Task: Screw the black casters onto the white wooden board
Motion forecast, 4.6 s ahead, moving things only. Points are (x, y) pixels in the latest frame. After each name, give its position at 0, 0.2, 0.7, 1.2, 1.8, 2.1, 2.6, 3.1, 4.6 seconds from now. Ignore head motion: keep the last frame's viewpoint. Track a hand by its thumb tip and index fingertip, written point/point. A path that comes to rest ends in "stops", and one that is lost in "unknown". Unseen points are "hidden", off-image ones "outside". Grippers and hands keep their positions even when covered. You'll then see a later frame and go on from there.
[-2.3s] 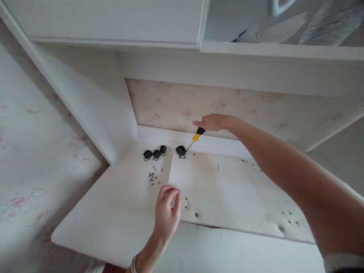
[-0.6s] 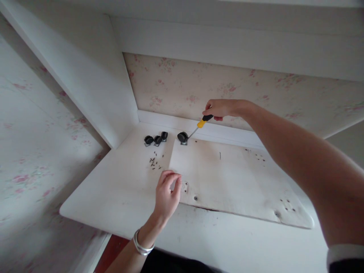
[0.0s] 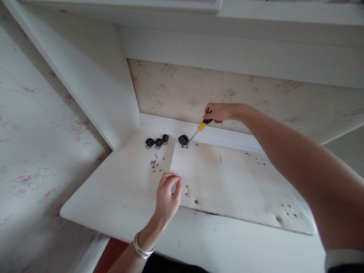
right hand: (202, 119)/(205, 117) (201, 120)/(202, 116) (200, 122)/(199, 118) (192, 112)/(200, 113) (195, 116)/(198, 119) (193, 112)/(201, 120) (189, 118)/(194, 116) (193, 113)/(198, 116) (195, 119)/(208, 122)

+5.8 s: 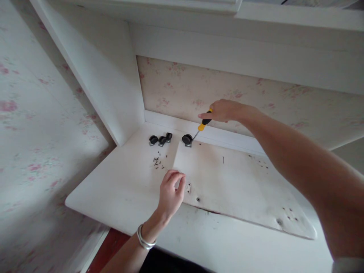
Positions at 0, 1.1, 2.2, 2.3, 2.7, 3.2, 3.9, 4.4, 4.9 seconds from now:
yellow and black screwdriver: (201, 127) (203, 129) (191, 127) (192, 127) (204, 123) (223, 146) (221, 178) (214, 179) (208, 178)
small dark screw: hidden hidden hidden hidden hidden hidden (160, 149) (170, 150) (178, 156)
left hand: (184, 178)/(187, 179) (185, 179)/(188, 178) (152, 175)/(154, 174) (148, 169)/(151, 169) (158, 152)/(157, 156) (159, 154)/(157, 154) (160, 149)/(161, 150) (170, 153)/(170, 150) (174, 158)/(176, 153)
right hand: (198, 119)/(212, 118) (205, 126)/(215, 125) (193, 123)/(200, 122) (195, 123)/(202, 122) (207, 121)/(216, 121) (232, 147)/(235, 148) (234, 183)/(231, 181) (229, 188)/(224, 184) (220, 191)/(219, 184)

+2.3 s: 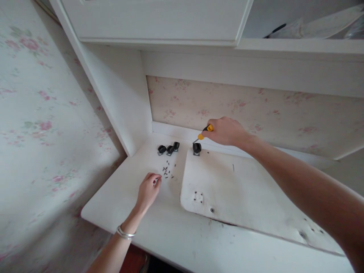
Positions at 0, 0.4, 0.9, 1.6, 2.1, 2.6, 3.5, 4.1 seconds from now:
yellow and black screwdriver: (201, 136) (212, 132) (233, 154) (234, 186) (227, 187) (221, 187) stops
small dark screw: hidden hidden hidden (170, 158) (180, 159) (189, 165) stops
left hand: (160, 178)/(162, 178) (167, 161)/(167, 165) (169, 163)/(167, 163) (170, 158)/(171, 159) (180, 162)/(180, 159) (185, 167)/(187, 161) (188, 167)/(188, 163) (189, 169)/(189, 164)
right hand: (204, 132)/(210, 131) (216, 130)/(224, 130) (243, 155)/(245, 155) (249, 191)/(245, 189) (243, 196)/(238, 192) (235, 199)/(232, 192) stops

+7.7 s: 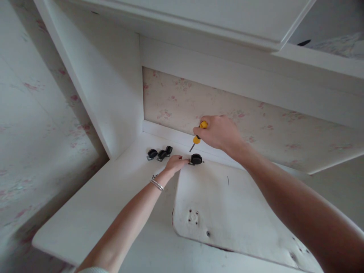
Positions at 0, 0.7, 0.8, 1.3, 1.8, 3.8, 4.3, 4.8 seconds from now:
yellow and black screwdriver: (197, 140) (192, 145) (192, 146) (191, 147) (193, 146) (196, 146) stops
left hand: (187, 156)/(185, 157) (188, 161)/(186, 160) (188, 161)/(185, 160) (188, 160)/(185, 160) (189, 161)/(185, 160) (189, 159)/(186, 159) (187, 158)/(185, 159) (199, 152)/(194, 142)
right hand: (199, 129)/(201, 130) (192, 136)/(193, 135) (191, 137)/(192, 136) (191, 138)/(192, 137) (194, 138)/(194, 137) (193, 138)/(195, 129) (191, 136)/(195, 132) (192, 136)/(199, 130)

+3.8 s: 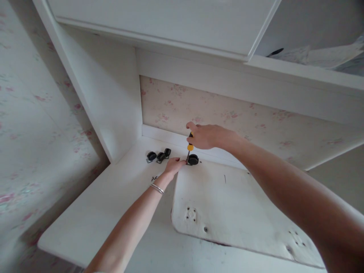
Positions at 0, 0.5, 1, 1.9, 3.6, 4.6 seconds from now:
left hand: (186, 160)/(184, 160) (184, 159)/(182, 160) (195, 152)/(190, 143) (200, 149)/(195, 148) (195, 150)/(195, 148) (147, 215)/(148, 209)
right hand: (187, 138)/(189, 130) (185, 137)/(190, 133) (186, 137)/(193, 131) (191, 135)/(197, 135) (186, 135)/(197, 132) (194, 135)/(198, 135)

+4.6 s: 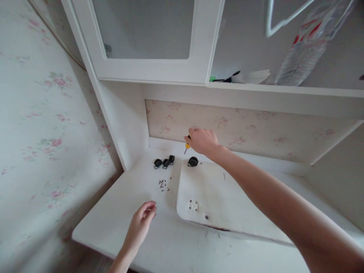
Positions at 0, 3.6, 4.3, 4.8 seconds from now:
yellow and black screwdriver: (188, 145) (256, 233) (253, 229) (240, 233)
black swivel caster: (158, 163) (198, 195) (200, 193) (198, 195)
left hand: (156, 205)/(157, 203) (196, 206)/(195, 212) (196, 206)/(193, 205) (189, 209)/(192, 205)
right hand: (187, 136)/(191, 137) (254, 262)/(235, 247) (253, 258)/(237, 247) unknown

